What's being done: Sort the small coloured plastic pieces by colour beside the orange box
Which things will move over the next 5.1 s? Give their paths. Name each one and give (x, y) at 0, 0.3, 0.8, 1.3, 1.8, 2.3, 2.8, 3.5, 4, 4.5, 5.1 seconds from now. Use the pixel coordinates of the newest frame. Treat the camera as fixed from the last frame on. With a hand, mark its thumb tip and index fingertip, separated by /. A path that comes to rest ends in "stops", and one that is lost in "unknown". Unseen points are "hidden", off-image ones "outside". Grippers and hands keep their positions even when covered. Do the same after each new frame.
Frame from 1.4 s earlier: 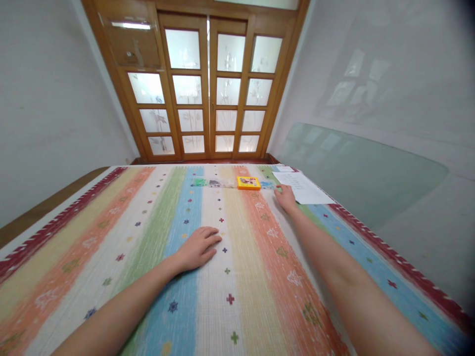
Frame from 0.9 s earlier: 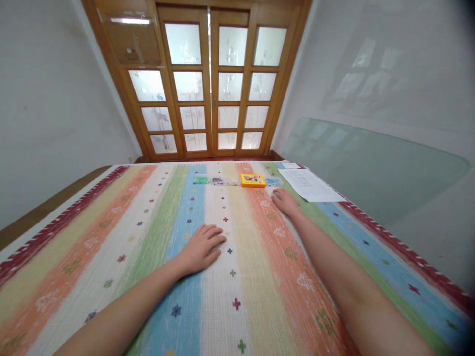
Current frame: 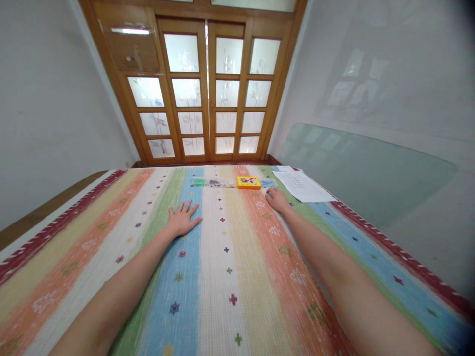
clear plastic box for blue pieces: (267, 184) (267, 184) (265, 184) (263, 199) (212, 202) (207, 205) (211, 202) (210, 199) (207, 197) stops
right hand: (268, 195)/(266, 194) (267, 195)/(266, 194) (264, 188)/(265, 179) (263, 205)/(262, 196) (215, 207)/(212, 198) (213, 210)/(208, 202) (217, 197)/(215, 194) (219, 196)/(214, 191) (219, 200)/(212, 194) (215, 203)/(212, 190) (213, 205)/(209, 191)

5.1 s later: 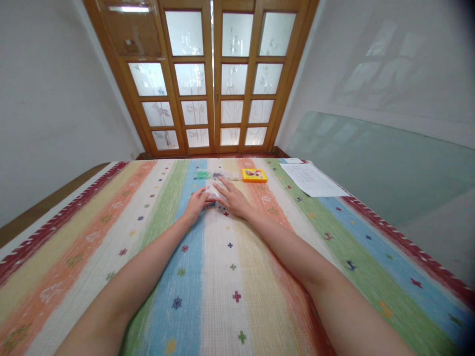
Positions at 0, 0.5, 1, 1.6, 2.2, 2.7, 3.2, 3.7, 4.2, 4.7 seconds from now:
clear plastic box for blue pieces: (213, 190) (210, 192) (220, 188) (259, 188) hidden hidden (267, 190) stops
orange box with picture lid: (255, 175) (255, 175) (255, 175) (255, 175) (249, 174) (243, 177) (236, 180) (228, 185) (217, 184) (216, 184)
left hand: (211, 192)/(210, 187) (210, 193)/(206, 185) (210, 198)/(212, 190) (224, 215)/(220, 195) (223, 210)/(229, 204) (224, 212)/(227, 202) (222, 209)/(226, 202) (214, 200)/(215, 198) (202, 195)/(206, 190) (199, 194)/(203, 187)
right hand: (218, 200)/(213, 185) (221, 200)/(212, 187) (235, 193)/(230, 182) (270, 195)/(266, 184) (249, 182)/(250, 170) unknown

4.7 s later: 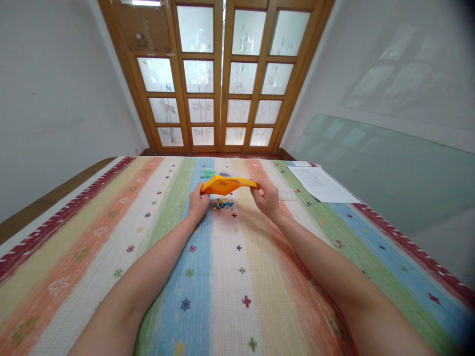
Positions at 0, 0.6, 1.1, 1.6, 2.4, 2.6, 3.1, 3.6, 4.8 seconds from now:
orange box with picture lid: (228, 185) (231, 186) (231, 188) (236, 187) (253, 191) (257, 190) (263, 188) stops
small clear plastic box for yellow pieces: hidden hidden hidden hidden hidden hidden (239, 177) (242, 172) (228, 192)
left hand: (208, 194)/(212, 186) (227, 201)/(229, 190) (220, 189)/(225, 183) (227, 192)/(227, 182) (216, 195)/(218, 194) (221, 202)/(221, 196) (236, 218)/(237, 205) (236, 216)/(240, 211) (221, 202)/(223, 185)
right hand: (253, 187)/(246, 184) (240, 197)/(231, 184) (235, 203)/(228, 188) (239, 201)/(232, 185) (254, 202)/(250, 186) (262, 198)/(258, 186) (243, 179)/(245, 170) (245, 176)/(247, 167) (238, 195)/(232, 188)

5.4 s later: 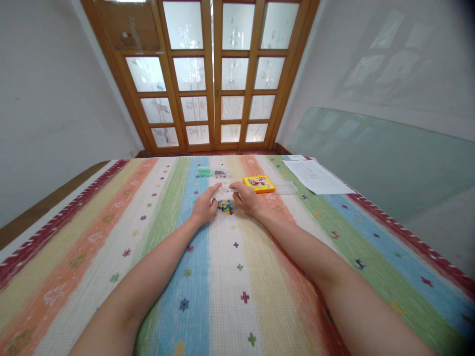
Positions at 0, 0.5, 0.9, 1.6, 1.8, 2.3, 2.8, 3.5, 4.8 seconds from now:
small clear plastic box for yellow pieces: (225, 190) (221, 189) (222, 192) (236, 190) (239, 190) (240, 187) hidden hidden hidden
clear plastic box for dark brown pieces: (220, 173) (220, 173) (220, 173) (220, 173) (220, 173) (220, 173) (220, 174) (209, 184) (215, 189)
left hand: (214, 200)/(221, 184) (219, 196)/(215, 181) (219, 197)/(220, 185) (218, 199)/(220, 189) (217, 200)/(221, 191) (218, 201)/(222, 193) (217, 200)/(221, 193) (213, 192)/(205, 178) (209, 197)/(212, 184)
right hand: (236, 193)/(229, 189) (223, 200)/(218, 185) (226, 198)/(220, 188) (237, 194)/(233, 188) (241, 195)/(236, 186) (241, 189)/(238, 181) (227, 180)/(227, 170) (218, 190)/(215, 175) (228, 194)/(223, 190)

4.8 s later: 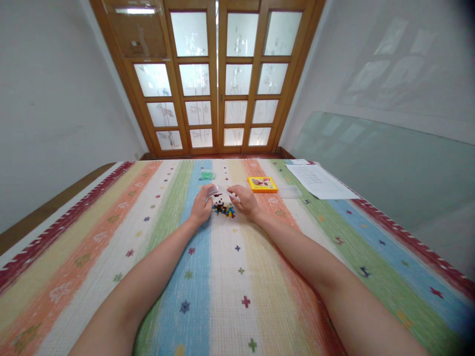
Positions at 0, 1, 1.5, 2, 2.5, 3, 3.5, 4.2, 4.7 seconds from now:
clear plastic box for green pieces: (207, 176) (207, 176) (207, 176) (207, 176) (207, 176) (206, 176) (207, 185) (221, 200) (223, 204)
right hand: (230, 197)/(225, 193) (219, 210)/(214, 189) (222, 204)/(213, 194) (223, 201)/(217, 192) (223, 193)/(220, 186) (208, 180)/(208, 171) (216, 191)/(213, 182) (225, 203)/(221, 195) (228, 199)/(224, 197)

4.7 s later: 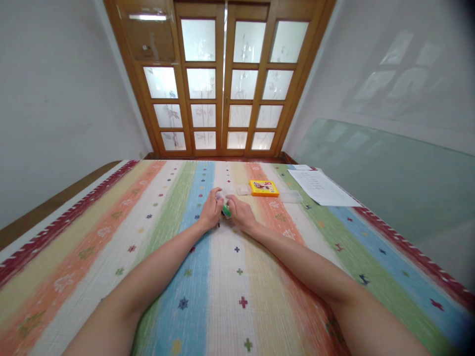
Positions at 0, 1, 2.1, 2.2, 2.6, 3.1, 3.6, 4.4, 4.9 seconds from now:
clear plastic box for green pieces: (224, 205) (226, 193) (221, 193) (223, 192) (219, 190) (225, 190) stops
left hand: (221, 199)/(221, 190) (214, 196)/(216, 184) (222, 194)/(214, 183) (219, 190)/(211, 180) (223, 187)/(215, 178) (227, 196)/(226, 183) (217, 193)/(215, 181) (221, 197)/(229, 180) (228, 196)/(227, 180)
right hand: (230, 200)/(225, 198) (243, 198)/(239, 196) (230, 206)/(228, 189) (238, 198)/(236, 185) (275, 186)/(276, 184) (268, 189)/(269, 186) (251, 193)/(249, 188) (247, 198)/(246, 189) (269, 187)/(271, 186)

